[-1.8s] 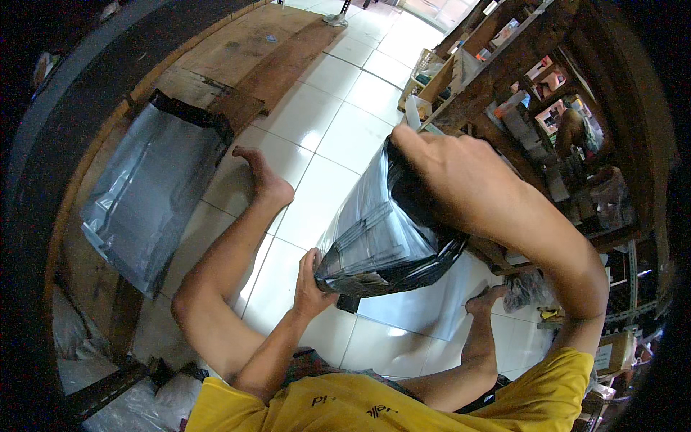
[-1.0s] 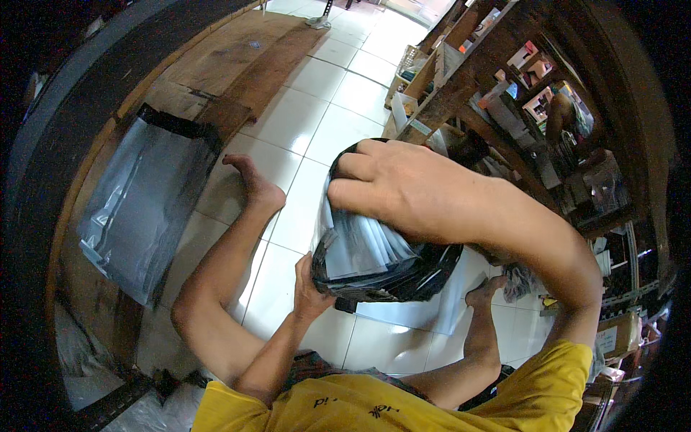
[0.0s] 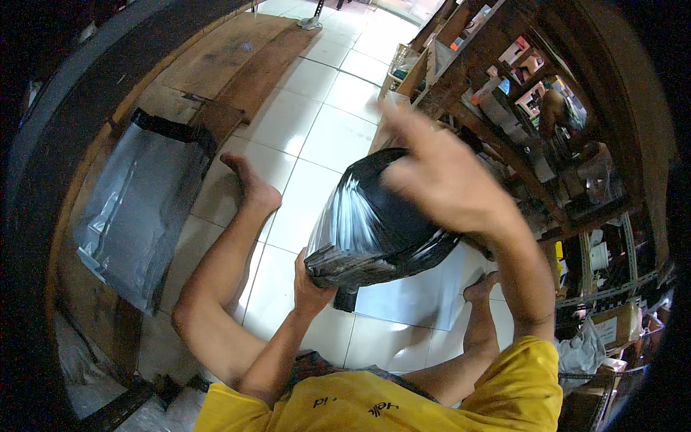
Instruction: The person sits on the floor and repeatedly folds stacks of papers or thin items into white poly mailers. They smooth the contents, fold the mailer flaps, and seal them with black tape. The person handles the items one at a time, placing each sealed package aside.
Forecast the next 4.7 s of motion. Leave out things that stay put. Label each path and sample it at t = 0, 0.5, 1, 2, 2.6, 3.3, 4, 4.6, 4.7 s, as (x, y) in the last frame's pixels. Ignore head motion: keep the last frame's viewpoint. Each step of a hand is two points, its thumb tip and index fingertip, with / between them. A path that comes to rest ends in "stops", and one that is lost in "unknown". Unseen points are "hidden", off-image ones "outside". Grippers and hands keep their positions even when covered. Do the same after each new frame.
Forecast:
stack of white poly mailers with black flaps: (374, 225) (377, 218) (348, 227) (365, 218) (337, 222) (314, 249) (296, 254) (304, 255) (317, 256)
left hand: (340, 280)/(307, 249) (340, 279)/(311, 248) (340, 278)/(315, 249) (334, 276)/(316, 247) (324, 266)/(310, 231) (335, 271)/(317, 253) (276, 267)/(245, 238) (260, 250)/(257, 240) (270, 244)/(266, 230)
right hand: (380, 190)/(380, 118) (420, 156)/(433, 75) (396, 190)/(418, 98) (372, 142)/(370, 86) (354, 223)/(354, 210) (325, 254)/(335, 251) (339, 268)/(347, 259) (352, 246)/(352, 225) (361, 221)/(357, 198)

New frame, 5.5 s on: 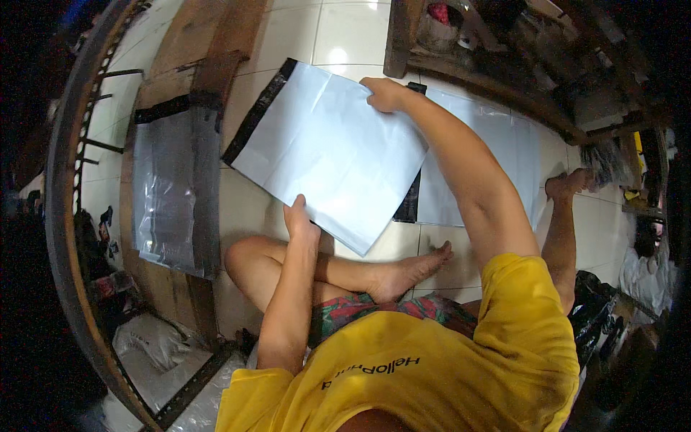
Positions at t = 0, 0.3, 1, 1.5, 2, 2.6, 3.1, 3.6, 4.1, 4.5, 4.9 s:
left hand: (303, 194)/(296, 187) (302, 205)/(292, 207) (293, 199)/(291, 200) (242, 125)/(229, 123) (260, 103)/(251, 105) (287, 126)/(275, 105) (378, 256)/(390, 224) (375, 260)/(387, 237) (377, 258)/(391, 231) (380, 257)/(395, 228) (400, 159)/(398, 129)
right hand: (372, 99)/(361, 87) (381, 111)/(379, 102) (379, 111)/(373, 107) (419, 169)/(427, 172) (387, 197)/(398, 204) (408, 171)/(410, 157) (404, 174)/(399, 159) (364, 223)/(354, 190) (399, 155)/(408, 123) (380, 156)/(402, 126) (385, 161)/(400, 131)

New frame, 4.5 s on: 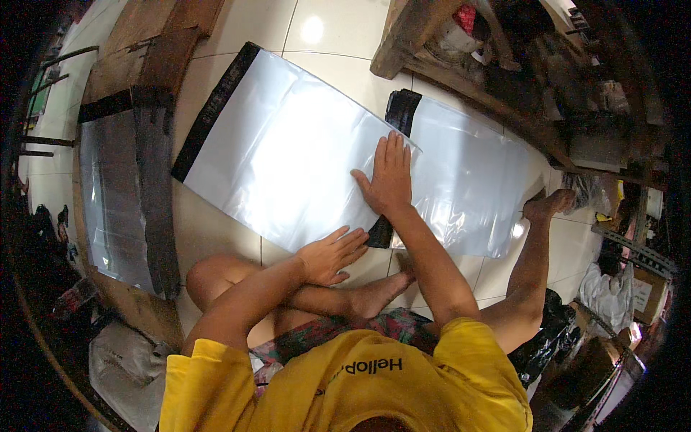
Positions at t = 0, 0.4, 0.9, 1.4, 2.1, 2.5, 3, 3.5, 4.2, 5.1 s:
stack of white poly mailers with black flaps: (294, 149) (295, 149) (299, 158) (293, 148) (293, 149) (293, 146) (304, 157) (287, 151) (290, 150) (319, 168)
left hand: (348, 276)/(364, 246) (378, 176)/(381, 141) (313, 90)/(308, 62) (316, 95)/(312, 66) (244, 142)/(241, 108) (344, 202)/(352, 165) (254, 95)/(250, 68) (213, 98)/(204, 82) (210, 99)/(204, 84) (217, 151)/(213, 134)
right hand: (355, 168)/(385, 135) (360, 173)/(382, 140) (358, 176)/(386, 143) (299, 243)/(317, 209) (306, 246)/(319, 212) (307, 242)/(321, 209) (344, 218)/(372, 198) (363, 183)/(382, 185) (360, 192)/(376, 185) (408, 170)/(417, 153)

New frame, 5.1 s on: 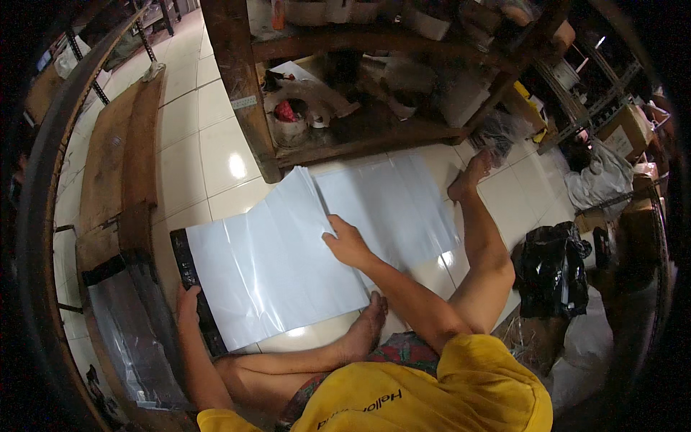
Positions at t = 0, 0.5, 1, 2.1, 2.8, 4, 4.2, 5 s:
stack of white poly mailers with black flaps: (270, 268) (325, 243) (321, 241) (313, 235) (336, 239) (319, 244) (308, 250) (299, 251)
left hand: (197, 287)/(190, 277) (252, 261)/(246, 254) (248, 266)/(242, 261) (233, 255)/(236, 256) (251, 260)/(243, 257) (250, 265)/(242, 261) (252, 262)/(244, 260) (255, 262)/(248, 257)
right hand: (325, 234)/(327, 218) (397, 197)/(402, 184) outside unknown

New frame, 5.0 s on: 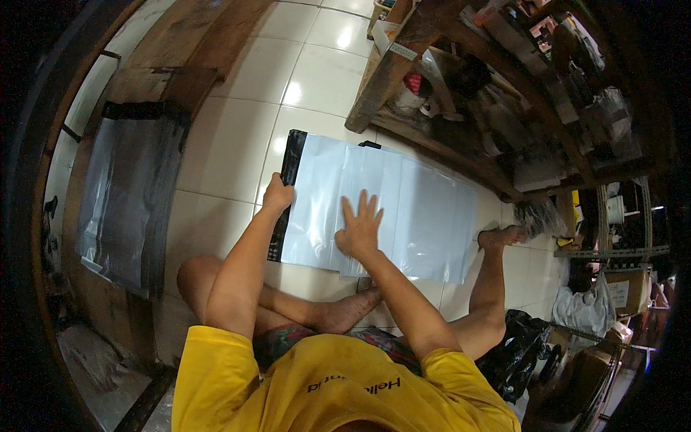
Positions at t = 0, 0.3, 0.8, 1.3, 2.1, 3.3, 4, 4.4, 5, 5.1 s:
stack of white poly mailers with black flaps: (335, 203) (336, 204) (338, 206) (339, 203) (317, 205) (318, 206) (289, 166) (285, 177) (282, 174) (291, 180)
left hand: (288, 188)/(282, 180) (286, 189)/(281, 181) (288, 189)/(282, 183) (288, 190)/(284, 181) (289, 190)/(288, 182) (286, 201)/(283, 196) (283, 182)/(264, 174) (268, 218)/(239, 164) (289, 234)/(257, 171) (291, 235)/(260, 170)
right hand: (341, 231)/(347, 198) (357, 229)/(358, 202) (383, 219)/(402, 197) (393, 210)/(409, 208) (342, 218)/(366, 204) (337, 201)/(351, 198) (310, 172)/(315, 161) (343, 163)/(323, 133) (184, 229)/(178, 102) (215, 200)/(219, 102)

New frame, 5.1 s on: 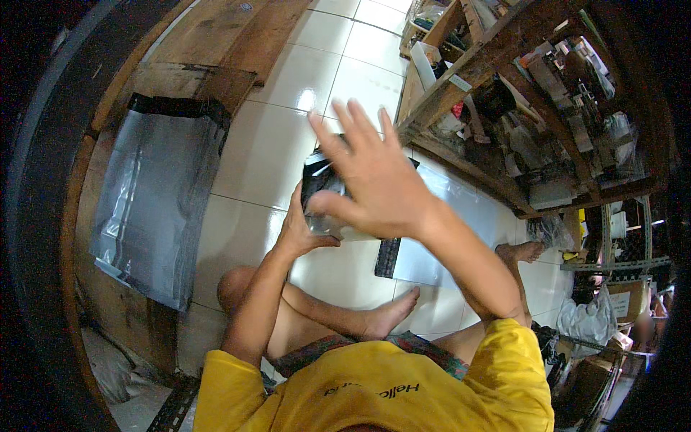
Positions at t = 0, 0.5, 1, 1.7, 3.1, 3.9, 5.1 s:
stack of white poly mailers with black flaps: (339, 192) (333, 185) (353, 193) (347, 189) (364, 188) (376, 186) (367, 219)
left hand: (336, 247)/(307, 181) (338, 238)/(307, 180) (318, 211)/(308, 196) (340, 250)/(317, 186) (315, 216)/(310, 188) (324, 211)/(319, 209) (306, 212)/(303, 209)
right hand: (303, 212)/(312, 111) (289, 228)/(287, 121) (309, 154)/(332, 51) unknown

